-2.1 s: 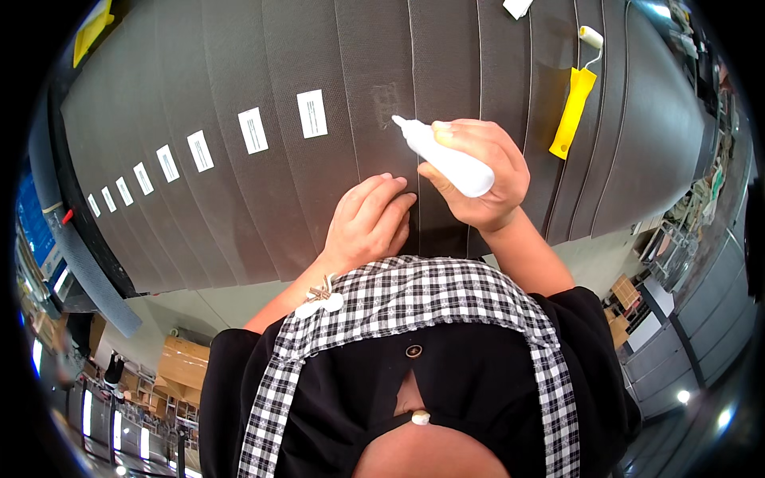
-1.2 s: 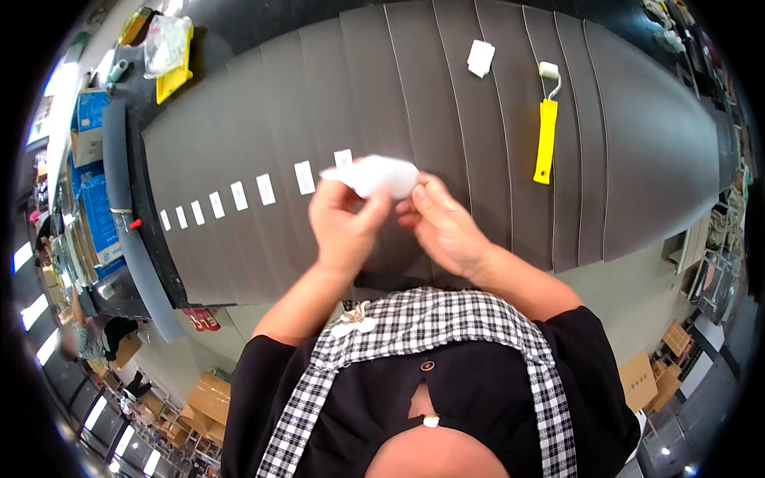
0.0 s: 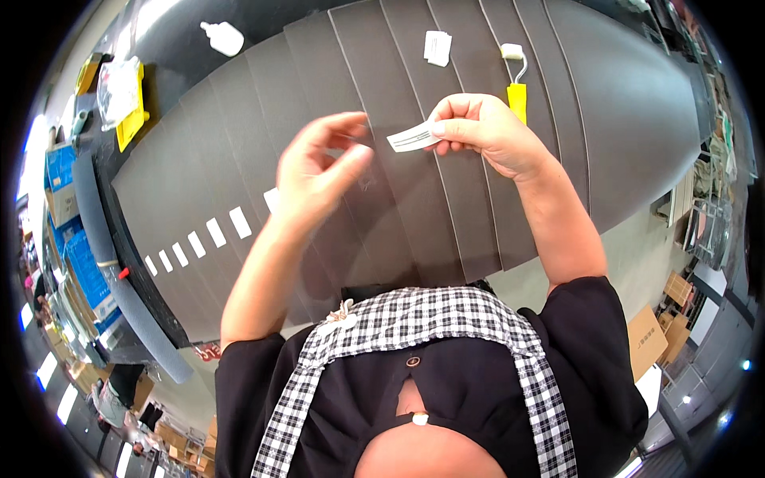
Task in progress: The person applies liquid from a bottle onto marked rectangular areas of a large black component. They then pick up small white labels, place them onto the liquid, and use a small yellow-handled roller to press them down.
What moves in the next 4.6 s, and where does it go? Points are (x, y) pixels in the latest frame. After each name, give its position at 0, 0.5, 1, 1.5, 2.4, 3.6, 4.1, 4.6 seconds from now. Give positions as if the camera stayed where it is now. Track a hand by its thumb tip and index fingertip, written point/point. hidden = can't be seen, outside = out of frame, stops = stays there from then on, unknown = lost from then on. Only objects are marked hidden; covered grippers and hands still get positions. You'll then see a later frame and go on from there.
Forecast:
yellow-handled roller: (516, 96) (516, 96) (516, 96) (516, 96) (516, 96) (389, 197) (390, 196) (403, 223)
small white label: (412, 137) (384, 176) (373, 176) (365, 173) stops
left hand: (366, 153)/(362, 119) (374, 186)/(372, 187) (402, 241)/(399, 236) (400, 237)/(397, 226) (386, 214)/(367, 179) (395, 265)/(384, 266) (387, 263)/(371, 267) (382, 265)/(373, 276)
right hand: (430, 126)/(426, 130) (410, 146)/(394, 153) (381, 167)/(381, 164) (369, 159)/(367, 156) (374, 147)/(379, 129) (411, 236)/(393, 197) (411, 234)/(396, 188) (416, 257)/(409, 209)

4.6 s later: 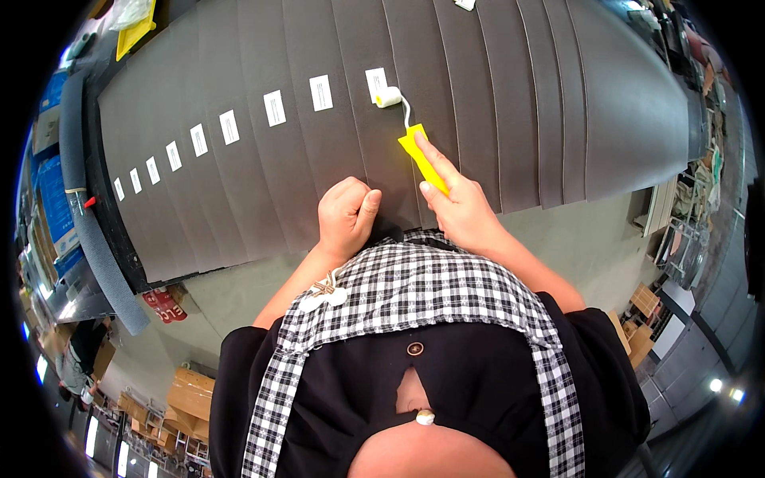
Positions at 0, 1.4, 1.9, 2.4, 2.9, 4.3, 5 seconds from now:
white squeeze bottle: hidden hidden hidden hidden outside (415, 140) (431, 77)
yellow-handled roller: (414, 143) (397, 117) (412, 153) (406, 136) (390, 112) (305, 94) (305, 94)
left hand: (381, 191)/(368, 205) (383, 192)/(370, 204) (383, 192)/(370, 204) (352, 169)/(353, 187) outside (436, 149)/(413, 116) (411, 185)/(414, 171)
right hand: (423, 182)/(420, 132) (412, 163)/(401, 108) (422, 191)/(417, 136) (422, 184)/(414, 128) (402, 168)/(398, 113) (450, 125)/(395, 132) (408, 80)/(421, 57)

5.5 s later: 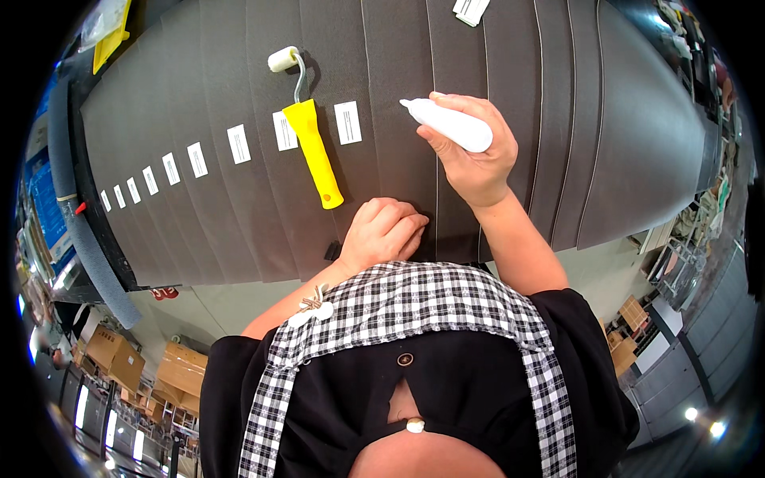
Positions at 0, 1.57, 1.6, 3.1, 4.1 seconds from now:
white squeeze bottle: (451, 124) (452, 127) (452, 127) (447, 165) (452, 144)
right hand: (417, 128)/(440, 101) (416, 131)/(439, 105) (416, 130)/(439, 105) (411, 167)/(434, 142) (418, 145)/(440, 117)

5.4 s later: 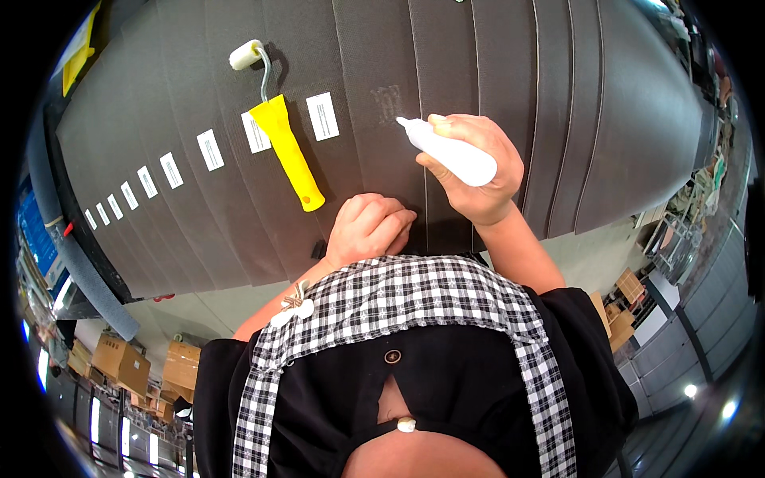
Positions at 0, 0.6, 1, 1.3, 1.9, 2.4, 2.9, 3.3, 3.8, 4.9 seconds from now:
white squeeze bottle: (452, 152) (444, 159) (465, 149) (444, 131) (352, 65) outside outside outside outside outside
left hand: (399, 223)/(409, 215) (399, 223)/(409, 215) (400, 223)/(410, 217) (400, 214)/(368, 159) (366, 94)/(334, 39) outside outside unknown
right hand: (413, 158)/(439, 126) (408, 164)/(433, 133) (433, 154)/(459, 125) (479, 126)/(428, 113) (388, 58)/(321, 65) outside outside outside outside outside

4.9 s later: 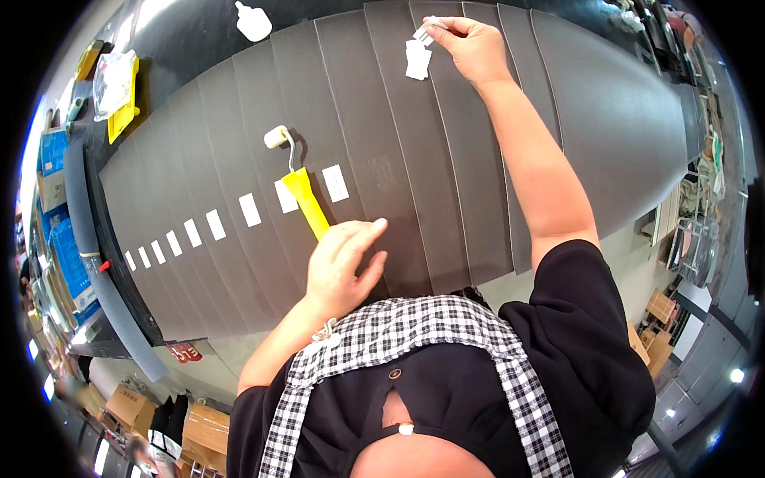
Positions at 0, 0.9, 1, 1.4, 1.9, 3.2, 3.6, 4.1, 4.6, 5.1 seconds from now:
small white label: (426, 32) (391, 194) (392, 181) (389, 162) (383, 162) stops
left hand: (377, 254)/(381, 224) (390, 210)/(390, 212) (394, 213)/(397, 212) (414, 246)/(413, 237) (411, 245)/(409, 238) (405, 230)/(388, 187) (409, 226)/(381, 178) (412, 225)/(379, 178) stops
right hand: (424, 31)/(426, 24) (395, 182)/(394, 176) (396, 171)/(395, 167) (393, 154)/(392, 150) (384, 153)/(387, 149) (382, 158)/(384, 148) (382, 157)/(385, 145) (392, 160)/(381, 153) (392, 171)/(381, 161) (394, 172)/(381, 162)

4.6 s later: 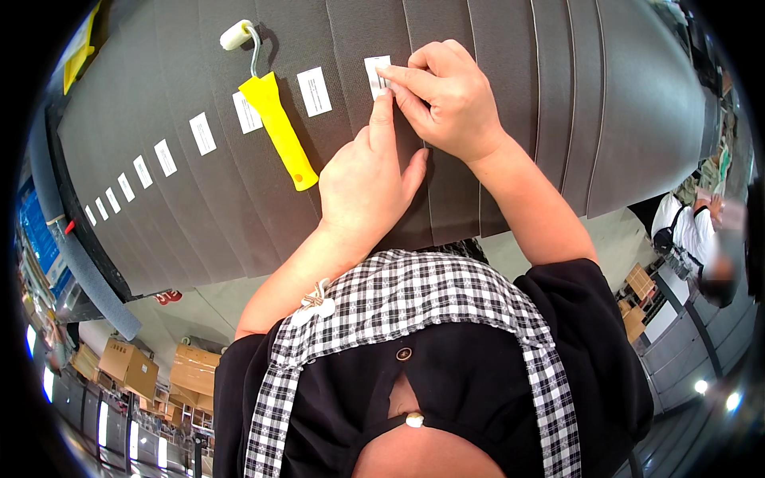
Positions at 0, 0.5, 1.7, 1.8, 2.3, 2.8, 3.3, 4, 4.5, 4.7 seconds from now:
small white label: (379, 76) (380, 76) (376, 78) (377, 77) (375, 72) (406, 61) (461, 133) (499, 242) (453, 248) (451, 250)
left hand: (420, 155)/(380, 91) (421, 153)/(382, 94) (384, 125)/(353, 93) (388, 132)/(356, 97) (387, 159)/(359, 108) (388, 159)/(359, 110) (419, 188)/(395, 147) (470, 255)/(490, 254) (420, 288)/(417, 293) (446, 307)/(446, 309)
right hand: (397, 83)/(384, 68) (400, 84)/(384, 69) (394, 85)/(404, 81) (394, 83)/(405, 80) (378, 87)/(390, 89) (406, 83)/(423, 78) (473, 142)/(473, 141) (499, 251)/(499, 246) (473, 262)/(463, 251) (475, 261)/(462, 253)

